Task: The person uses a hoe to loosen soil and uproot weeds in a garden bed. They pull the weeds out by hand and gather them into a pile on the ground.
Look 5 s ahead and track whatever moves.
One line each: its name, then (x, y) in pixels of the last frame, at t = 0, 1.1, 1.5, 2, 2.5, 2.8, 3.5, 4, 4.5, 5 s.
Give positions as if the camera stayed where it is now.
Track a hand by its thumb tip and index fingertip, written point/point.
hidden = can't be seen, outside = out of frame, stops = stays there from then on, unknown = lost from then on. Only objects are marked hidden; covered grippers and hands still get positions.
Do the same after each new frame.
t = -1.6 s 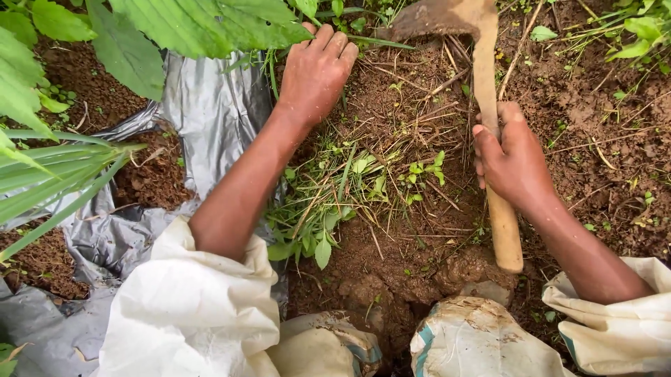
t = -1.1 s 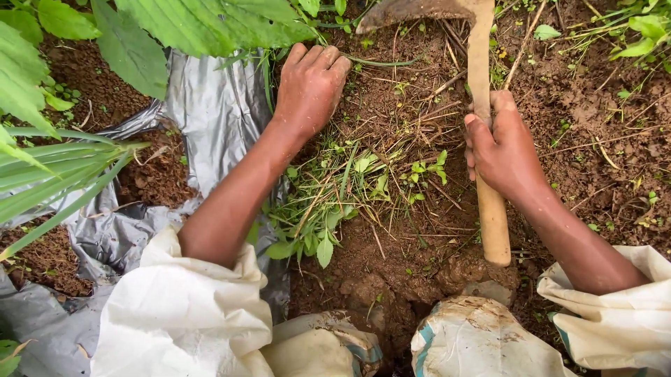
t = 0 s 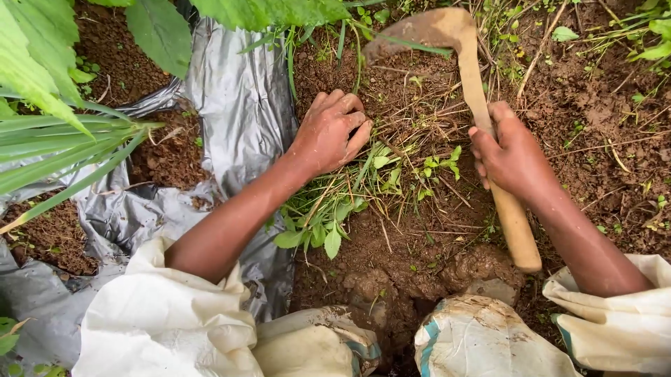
sickle-shaped hoe with wooden handle: (480, 113) (498, 175) (499, 168) (617, 134) (527, 161) (488, 183) (571, 112) (551, 191) (650, 139) (537, 143)
left hand: (370, 124)/(366, 120) (380, 150)/(385, 116) (381, 150)/(379, 123) (372, 135)/(370, 122) (420, 153)/(443, 122) (447, 146)/(459, 110) (419, 153)/(396, 120) (415, 152)/(393, 119) (428, 126)/(414, 100) (475, 143)/(480, 92)
right hand: (479, 130)/(480, 130) (493, 192)/(492, 190) (495, 188)/(491, 169) (590, 156)/(599, 153) (517, 179)/(514, 167) (491, 206)/(488, 183) (547, 143)/(552, 141) (543, 205)/(541, 208) (621, 161)/(627, 159) (526, 172)/(529, 171)

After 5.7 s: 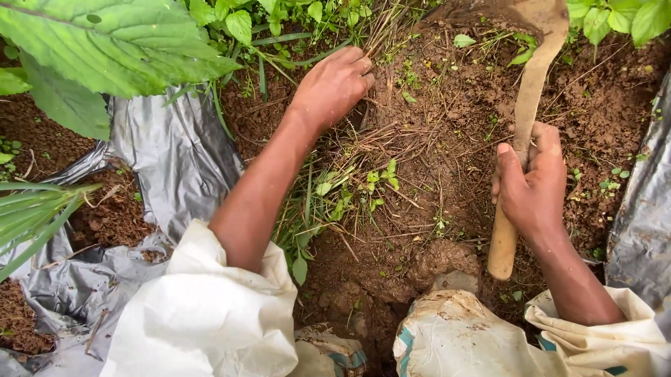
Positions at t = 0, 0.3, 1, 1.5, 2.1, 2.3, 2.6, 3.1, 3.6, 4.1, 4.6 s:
sickle-shaped hoe with wooden handle: (524, 115) (526, 109) (433, 119) (426, 186) (485, 163) (491, 149) (519, 130) (450, 169) (415, 207) (536, 129) (669, 114)
pile of leafy weeds and dry stems: (330, 196) (330, 196) (330, 196) (330, 196) (324, 204) (317, 204) (301, 220) (287, 237) stops
bundle of dry brown stalks: (377, 42) (377, 40) (311, 128) hidden hidden hidden hidden hidden hidden hidden hidden
left hand: (342, 93)/(371, 75) (365, 71)/(368, 70) (264, 173)/(278, 160) (314, 159)/(300, 114) (338, 188)/(369, 158) (317, 173)/(326, 149) (321, 196)/(285, 127) (340, 203)/(357, 149) (326, 204)/(317, 185) (327, 196)/(308, 184) (314, 184)/(309, 180)
right hand: (505, 143)/(511, 138) (505, 138)/(511, 129) (433, 138)/(424, 127) (435, 206)/(431, 178) (481, 182)/(479, 178) (486, 175)/(485, 167) (506, 151)/(505, 131) (447, 185)/(441, 176) (426, 225)/(419, 199) (518, 149)/(522, 131) (647, 157)/(632, 151)

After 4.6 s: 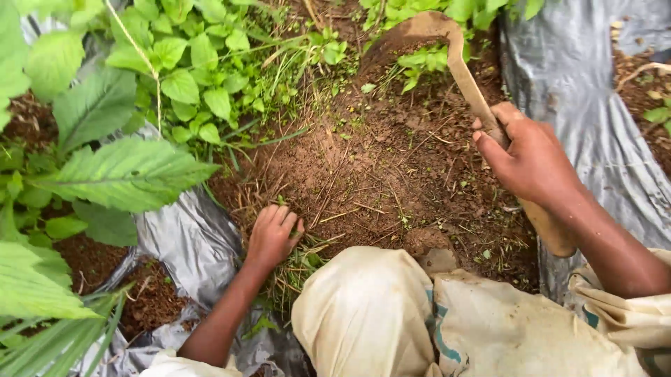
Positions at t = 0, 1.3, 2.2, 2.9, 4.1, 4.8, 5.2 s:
sickle-shaped hoe with wooden handle: (481, 110) outside (589, 66) (577, 60) (570, 49) (576, 39) (553, 60)
left hand: (301, 222)/(296, 221) (458, 144)/(454, 132) (455, 32)/(452, 10) (426, 30)/(452, 7) (419, 41)/(446, 21) (413, 52)/(442, 26) (414, 51)/(443, 30)
right hand: (481, 137)/(476, 135) outside (569, 96)/(575, 88) (558, 96)/(578, 68) (552, 85)/(567, 57) (561, 76)/(569, 47) (543, 88)/(552, 64)

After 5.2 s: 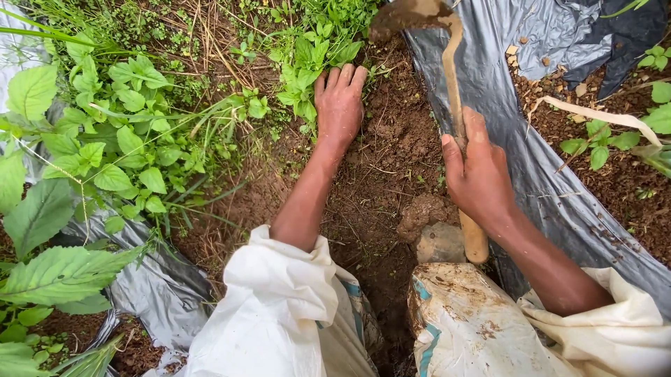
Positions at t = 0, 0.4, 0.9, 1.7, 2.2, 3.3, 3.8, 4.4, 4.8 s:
sickle-shaped hoe with wooden handle: (455, 108) (445, 125) (450, 124) (487, 100) (453, 132) (465, 110) (464, 148) (457, 107) (460, 105)
bunch of green weeds and grass: (317, 63) (317, 63) (327, 70) (323, 82) (317, 87) (308, 90) (300, 89) (295, 78) (304, 72)
left hand: (339, 97)/(362, 73) (366, 90)/(360, 77) (370, 87)/(360, 61) (359, 91)/(363, 96) (360, 92)/(363, 86) (358, 92)/(359, 81) (350, 104)/(349, 93) (368, 96)/(367, 81) (351, 74)/(326, 41)
right hand: (447, 140)/(458, 110) (437, 152)/(447, 127) (439, 144)/(456, 113) (455, 139)/(462, 131) (453, 153)/(461, 137) (447, 152)/(454, 144) (456, 176)/(463, 158) (447, 131)/(447, 120) (448, 129)/(459, 109)

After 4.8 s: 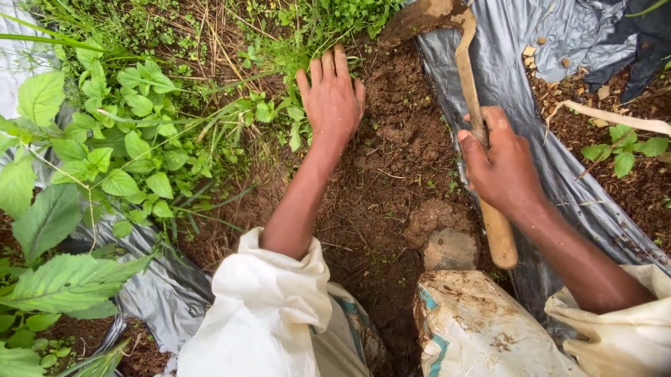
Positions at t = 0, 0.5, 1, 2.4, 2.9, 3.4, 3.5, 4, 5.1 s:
sickle-shaped hoe with wooden handle: (474, 110) (477, 82) (474, 80) (441, 129) (445, 122) (438, 77) (432, 86) (426, 114) (431, 126)
bunch of green weeds and grass: (315, 79) (313, 96) (316, 100) (324, 111) (318, 110) (337, 116) (335, 113) (335, 118) (329, 112)
left hand: (361, 78)/(336, 46) (347, 89)/(349, 84) (345, 95)/(349, 85) (344, 101)/(353, 97) (353, 98)/(322, 75) (318, 92)/(320, 86) (315, 85)/(323, 92) (318, 92)/(307, 91) (366, 111)/(331, 98)
right hand: (462, 135)/(473, 113) (460, 116)/(466, 105) (448, 117)/(453, 114) (436, 151)/(437, 145) (439, 145)/(445, 130) (424, 106)/(430, 99) (418, 117)/(427, 110) (422, 132)/(428, 123) (426, 149)/(431, 129)

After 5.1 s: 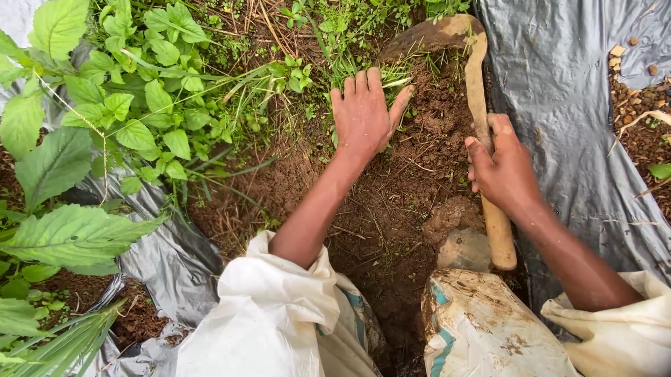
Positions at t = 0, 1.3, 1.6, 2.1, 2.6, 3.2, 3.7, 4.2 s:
sickle-shaped hoe with wooden handle: (479, 118) (477, 120) (524, 90) (483, 121) (484, 125) (522, 93) (555, 97) (563, 106)
bunch of green weeds and grass: (367, 89) (374, 91) (373, 93) (374, 96) (377, 100) (377, 100) (372, 99) (365, 100)
left hand: (409, 93)/(371, 74) (388, 101)/(373, 97) (393, 97)/(374, 105) (396, 101)/(375, 108) (394, 105)/(378, 105) (397, 104)/(378, 111) (386, 101)/(375, 112) (383, 106)/(369, 103)
right hand: (470, 143)/(478, 121) (473, 147)/(477, 136) (486, 123)/(496, 120) (479, 139)/(489, 137) (478, 149)/(487, 145) (504, 124)/(519, 123) (519, 126)/(531, 128) (532, 144)/(547, 143)

